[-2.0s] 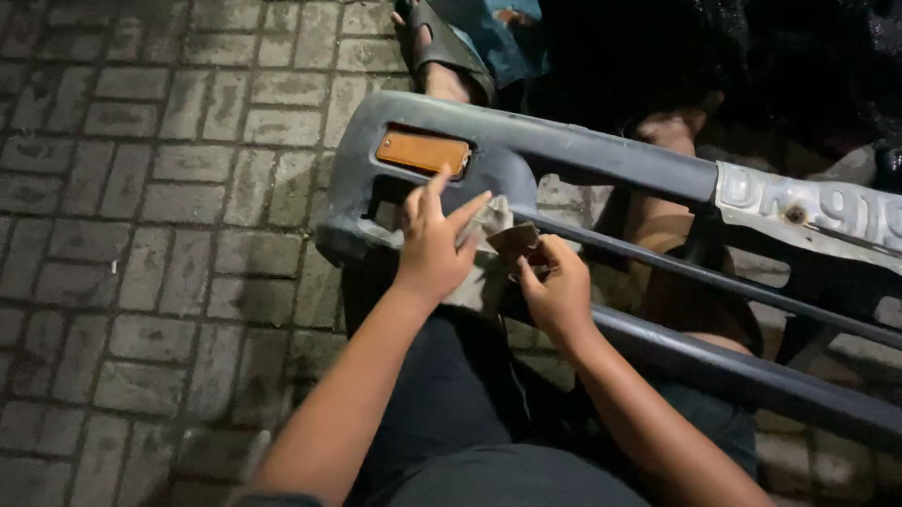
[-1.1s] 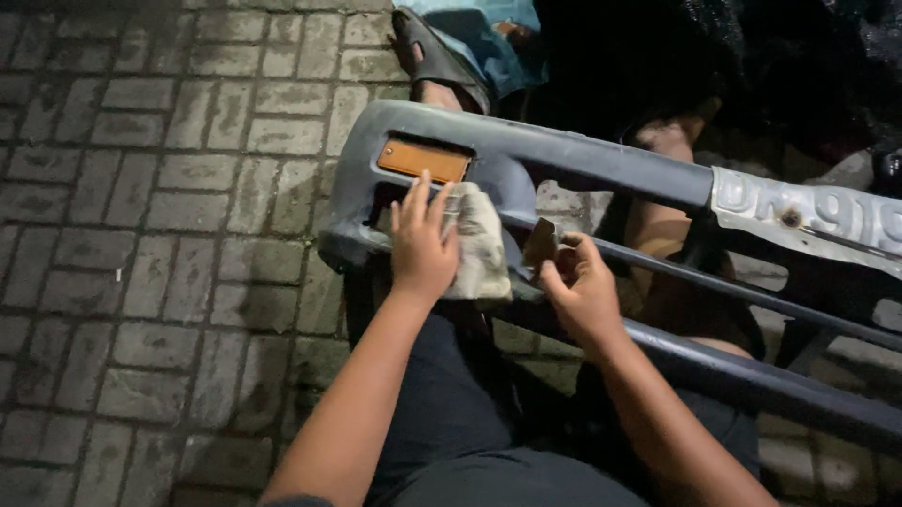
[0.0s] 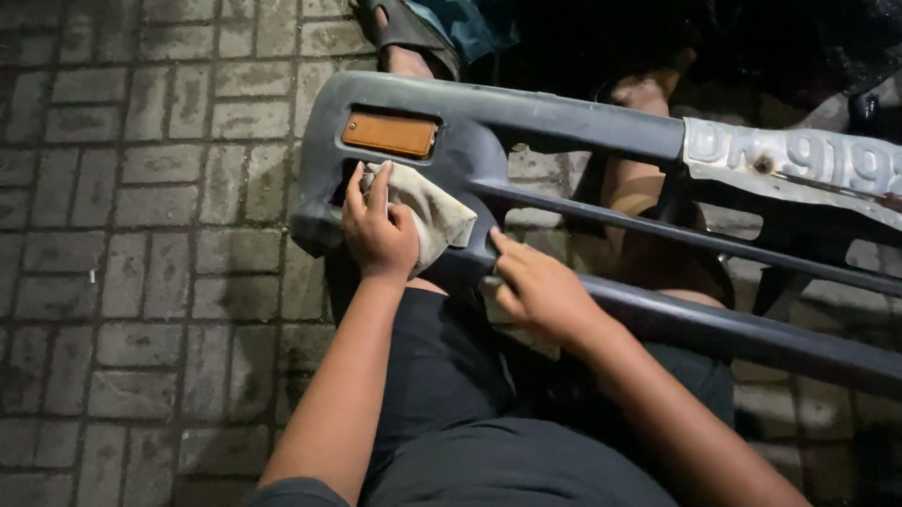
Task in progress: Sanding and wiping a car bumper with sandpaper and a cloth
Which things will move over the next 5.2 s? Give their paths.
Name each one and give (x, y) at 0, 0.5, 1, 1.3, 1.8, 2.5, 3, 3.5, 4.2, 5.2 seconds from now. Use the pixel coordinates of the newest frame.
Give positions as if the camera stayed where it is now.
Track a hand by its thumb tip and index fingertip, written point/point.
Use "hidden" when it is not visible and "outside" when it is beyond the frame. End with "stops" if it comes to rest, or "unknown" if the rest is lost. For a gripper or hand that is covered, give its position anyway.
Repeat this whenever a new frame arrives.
off-white cloth: (426, 215) (425, 214) (440, 225) (493, 254) (484, 238) (477, 244) stops
small piece of sandpaper: (492, 283) (505, 289) (548, 295) (552, 297) (550, 300) (548, 298) (556, 308) (662, 307) (836, 115) hidden
left hand: (387, 208)/(389, 164) (384, 210)/(388, 165) (401, 215)/(401, 177) (476, 242)/(481, 196) (483, 214)/(455, 158) (425, 271)/(359, 243) (486, 301)/(431, 255) (422, 272)/(381, 240) (348, 221)/(360, 226) (347, 226)/(344, 225)
right hand: (500, 286)/(498, 274) (506, 297)/(513, 287) (550, 310)/(549, 291) (549, 309)/(551, 290) (549, 312)/(553, 295) (548, 310)/(555, 298) (550, 327)/(558, 308) (671, 321)/(665, 307) (804, 107)/(833, 119) (730, 124)/(779, 123)

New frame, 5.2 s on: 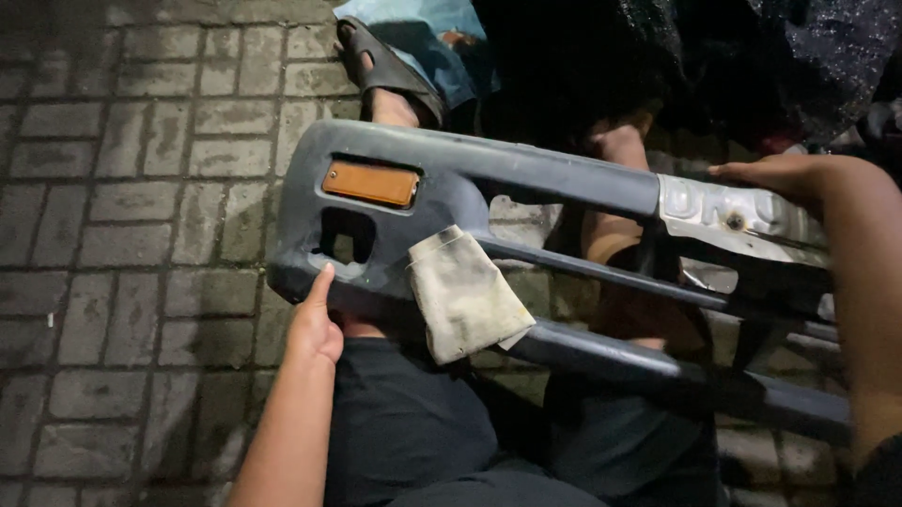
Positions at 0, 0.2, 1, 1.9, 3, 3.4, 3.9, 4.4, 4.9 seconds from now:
gray car bumper with license plate: (592, 269) (594, 271) (584, 234) (587, 203) (606, 146) (613, 154) (608, 226) (589, 232) (589, 232)
off-white cloth: (465, 296) (465, 296) (465, 296) (465, 296) (465, 296) (465, 296) (456, 259) (472, 257) (339, 96)
small piece of sandpaper: hidden hidden hidden (547, 269) (564, 190) (561, 209) (536, 281) (549, 208) (516, 69)
left hand: (329, 269)/(326, 266) (332, 269)/(327, 269) (316, 231)/(321, 242) (333, 188)/(324, 213) (402, 127)/(323, 56) (481, 68)/outside (474, 208)/(447, 117) (445, 289)/(462, 262) (361, 155)/(364, 112)
right hand: (707, 175)/(752, 173) (700, 168)/(735, 182) (686, 126)/(725, 137) (549, 320)/(565, 266) (554, 248)/(570, 192) (552, 264)/(571, 213) (554, 329)/(546, 276) (532, 220)/(557, 201) (501, 78)/(522, 69)

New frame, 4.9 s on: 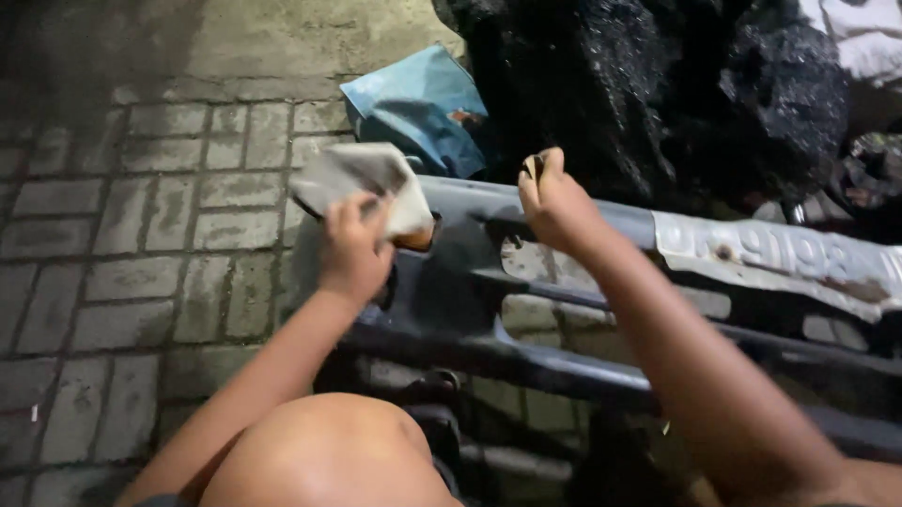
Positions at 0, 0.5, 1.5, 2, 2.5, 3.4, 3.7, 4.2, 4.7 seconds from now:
small piece of sandpaper: (534, 168) (540, 151) (496, 183) (505, 184) (458, 183) (416, 334) (428, 368) (435, 285) (434, 306)
left hand: (385, 244)/(389, 205) (390, 249)/(399, 210) (391, 247)/(396, 209) (389, 247)/(395, 209) (389, 251)/(396, 210) (369, 237)/(376, 202) (368, 236)/(377, 204) (369, 241)/(380, 207) (383, 251)/(387, 216)
right hand: (521, 177)/(539, 166) (539, 160)/(551, 144) (488, 203)/(498, 186) (495, 202)/(509, 187) (448, 226)/(463, 182) (427, 350)/(406, 299) (452, 366)/(417, 339) (452, 300)/(432, 267) (440, 317)/(441, 295)

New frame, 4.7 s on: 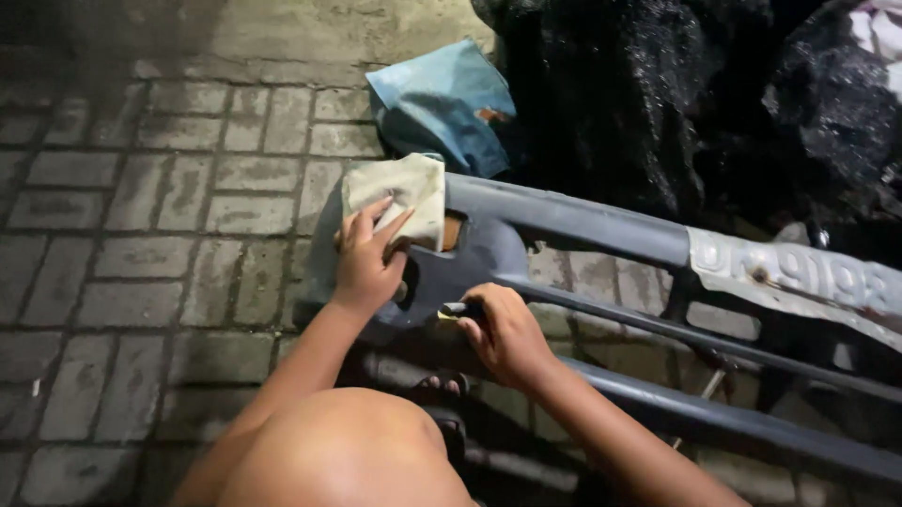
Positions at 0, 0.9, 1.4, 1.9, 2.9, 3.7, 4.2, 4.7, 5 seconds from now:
small piece of sandpaper: (454, 310) (437, 279) (431, 260) (488, 208) (465, 199) (465, 213) (456, 236) (460, 228) (469, 217)
left hand: (402, 249)/(410, 213) (443, 296)/(432, 296) (431, 266)/(441, 262) (445, 245)/(458, 231) (434, 266)/(439, 246) stops
right hand: (460, 322)/(461, 299) (468, 285)/(459, 271) (436, 303)/(444, 269) (500, 216)/(506, 213) (478, 218)/(461, 202) (486, 223)/(463, 217) (474, 252)/(457, 244) (483, 237)/(459, 231) (485, 230)/(465, 220)

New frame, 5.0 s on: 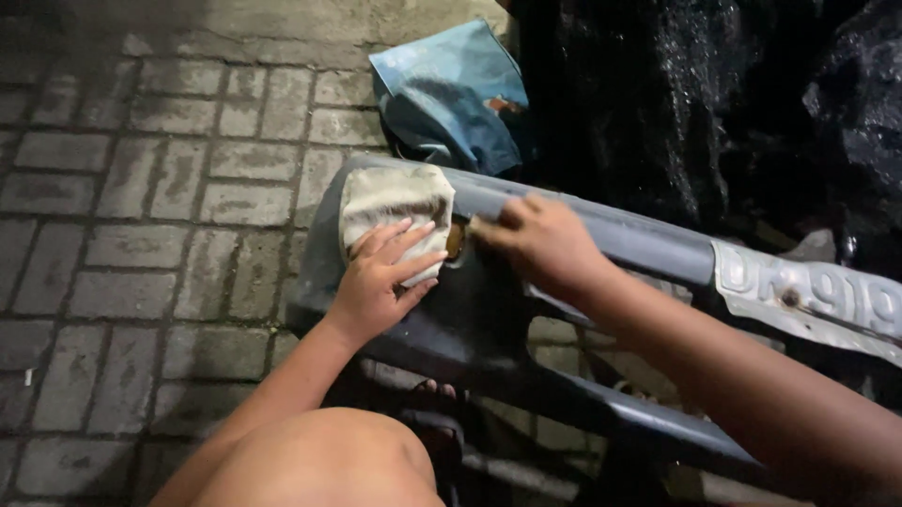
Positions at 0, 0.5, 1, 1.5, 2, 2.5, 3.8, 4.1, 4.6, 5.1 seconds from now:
off-white cloth: (396, 214) (396, 216) (396, 215) (381, 206) (380, 207) (379, 206) (365, 205) (366, 205) (366, 207) (343, 210)
small piece of sandpaper: (478, 227) (457, 267) (470, 247) (486, 218) (466, 249) (449, 290) (460, 244) (460, 246) (442, 274) (433, 271)
left hand: (439, 281)/(446, 257) (437, 282)/(444, 257) (438, 281)/(444, 257) (408, 254)/(418, 232) (410, 253)/(418, 235) (410, 253)/(418, 234) (395, 254)/(400, 230) (396, 254)/(400, 230) (395, 255)/(400, 231) (365, 251)/(367, 219)
right hand: (495, 241)/(474, 229) (473, 285)/(454, 279) (478, 262)/(471, 249) (496, 238)/(494, 215) (472, 267)/(469, 246) (456, 308)/(448, 285) (470, 267)/(457, 251) (467, 270)/(455, 255) (443, 295)/(439, 285) (433, 288)/(430, 279)

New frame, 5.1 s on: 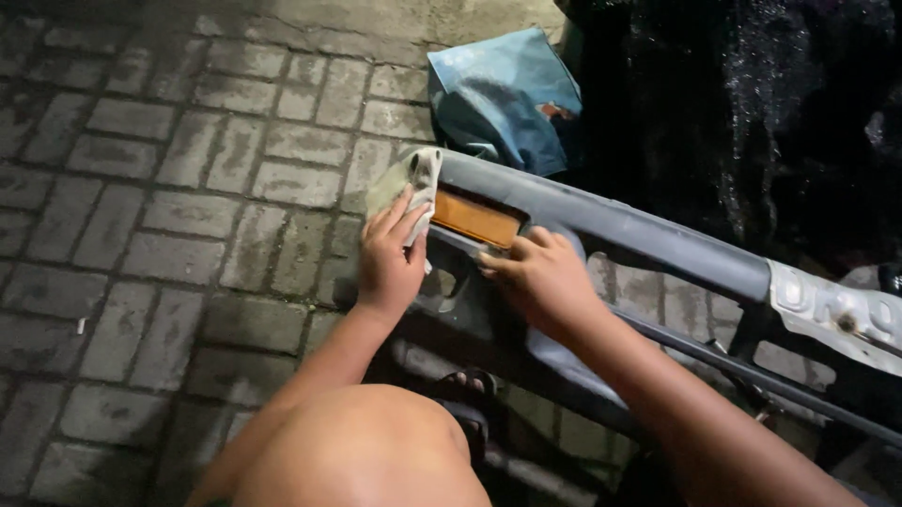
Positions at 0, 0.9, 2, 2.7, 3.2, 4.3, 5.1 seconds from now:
off-white cloth: (406, 193) (395, 208) (394, 207) (395, 207) (392, 207) (399, 206) (403, 205)
small piece of sandpaper: (489, 259) (482, 250) (505, 313) (434, 300) (418, 299) (615, 345) (594, 329)
left hand: (422, 234)/(429, 204) (393, 215)/(395, 198) (397, 220)/(397, 200) (380, 215)/(377, 209) (369, 214)/(371, 212) (386, 216)/(380, 204) (395, 215)/(391, 201)
right hand: (488, 276)/(485, 267) (487, 255)/(494, 262) (520, 341)/(503, 316) (444, 308)/(442, 300) (430, 303)/(437, 309) (620, 364)/(623, 356) (599, 340)/(600, 354)

